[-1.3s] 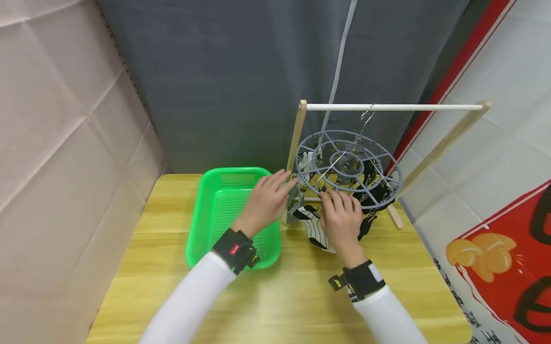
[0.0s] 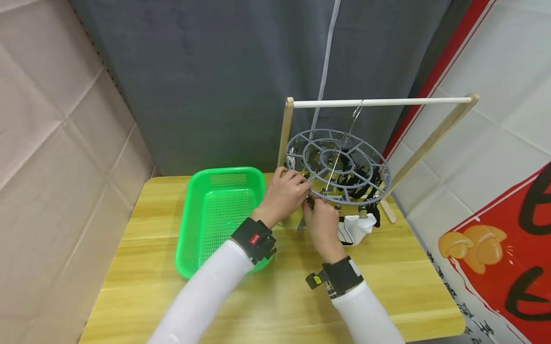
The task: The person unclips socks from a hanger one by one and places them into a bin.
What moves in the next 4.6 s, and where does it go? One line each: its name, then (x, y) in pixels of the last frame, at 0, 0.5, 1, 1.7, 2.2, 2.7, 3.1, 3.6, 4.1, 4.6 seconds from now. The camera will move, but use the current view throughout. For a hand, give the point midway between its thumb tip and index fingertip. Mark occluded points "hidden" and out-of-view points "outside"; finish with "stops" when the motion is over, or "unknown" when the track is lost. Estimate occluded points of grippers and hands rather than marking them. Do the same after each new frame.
gray sock: (301, 224) (295, 220) (298, 220) (293, 224) (238, 204) (237, 232) stops
left hand: (313, 187) (292, 209) (299, 216) (291, 231) (241, 208) (239, 222) (278, 186) (304, 182) (313, 186) (314, 185)
right hand: (309, 205) (310, 203) (315, 204) (316, 201) (313, 204) (311, 207) (309, 209) (312, 215) (321, 192) (327, 193)

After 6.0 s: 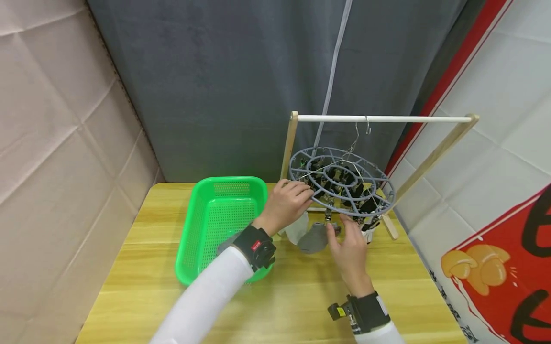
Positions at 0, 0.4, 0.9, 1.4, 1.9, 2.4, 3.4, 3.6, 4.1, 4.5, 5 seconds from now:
gray sock: (313, 239) (313, 239) (302, 251) (308, 244) (307, 251) (306, 251) (302, 255) (301, 255) (287, 256) (267, 233) (247, 235)
left hand: (316, 197) (317, 198) (319, 208) (306, 232) (305, 249) (305, 251) (296, 255) (295, 255) (287, 250) (270, 227) (252, 220)
right hand: (337, 222) (327, 220) (322, 220) (324, 218) (323, 218) (324, 220) (329, 220) (329, 220) (332, 219) (330, 221) (327, 223)

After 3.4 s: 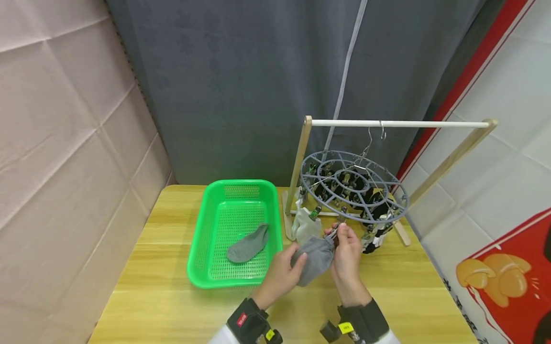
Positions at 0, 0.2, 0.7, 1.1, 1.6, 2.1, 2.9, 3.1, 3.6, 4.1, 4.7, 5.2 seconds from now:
gray sock: (314, 259) (313, 259) (299, 259) (280, 237) (259, 238) (256, 243) (255, 246) (254, 247) (251, 252) stops
left hand: (308, 258) (306, 259) (298, 253) (281, 230) (263, 222) (258, 229) (315, 197) (319, 199) (327, 205) (340, 214) (328, 206) (329, 206)
right hand: (341, 224) (341, 224) (344, 223) (342, 226) (339, 227) (337, 228) (338, 230) (339, 230) (340, 222) (347, 214) (356, 219) (356, 233)

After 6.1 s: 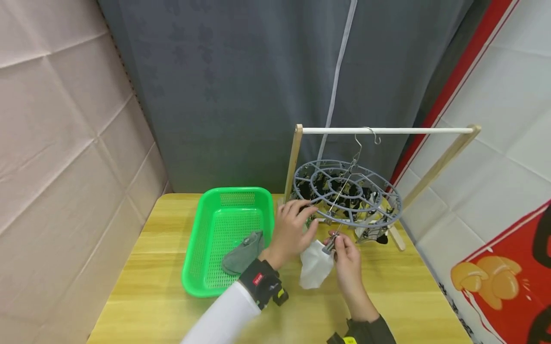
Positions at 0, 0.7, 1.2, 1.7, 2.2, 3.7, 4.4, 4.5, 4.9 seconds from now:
white sock: (316, 266) (314, 267) (314, 267) (303, 266) (273, 228) (237, 229) stops
left hand: (321, 219) (313, 270) (310, 274) (301, 272) (271, 234) (280, 208) (331, 221) (334, 221) (338, 220)
right hand: (336, 236) (335, 233) (335, 234) (337, 232) (339, 235) (344, 240) (342, 246) (344, 243) (350, 223)

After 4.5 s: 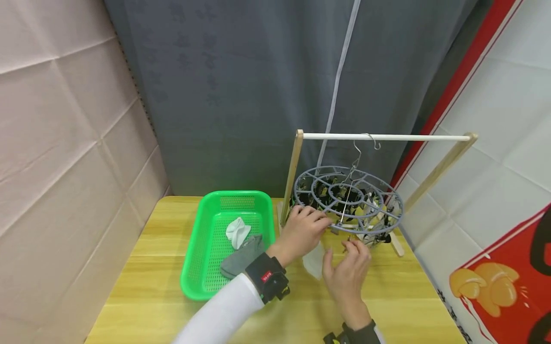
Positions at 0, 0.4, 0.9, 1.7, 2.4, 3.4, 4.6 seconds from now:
white sock: (314, 262) (314, 262) (314, 262) (314, 262) (311, 266) (317, 268) (261, 244)
left hand: (333, 225) (337, 224) (323, 216) (326, 219) (327, 221) (314, 272) (264, 237)
right hand: (342, 247) (349, 227) (358, 226) (343, 235) (339, 237) (333, 237) (339, 239)

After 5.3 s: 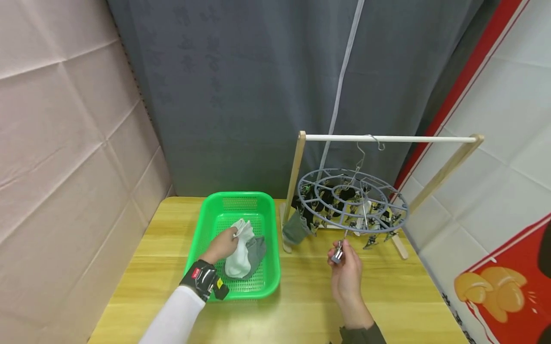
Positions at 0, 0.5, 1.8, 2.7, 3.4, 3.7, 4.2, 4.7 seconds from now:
gray sock: (295, 227) (295, 227) (295, 227) (295, 227) (295, 227) (313, 263) (313, 262) (307, 264)
left hand: (239, 238) (253, 224) (331, 223) (329, 219) (345, 228) (346, 228) (330, 234) (302, 269)
right hand: (343, 242) (340, 243) (341, 229) (374, 232) (334, 239) stops

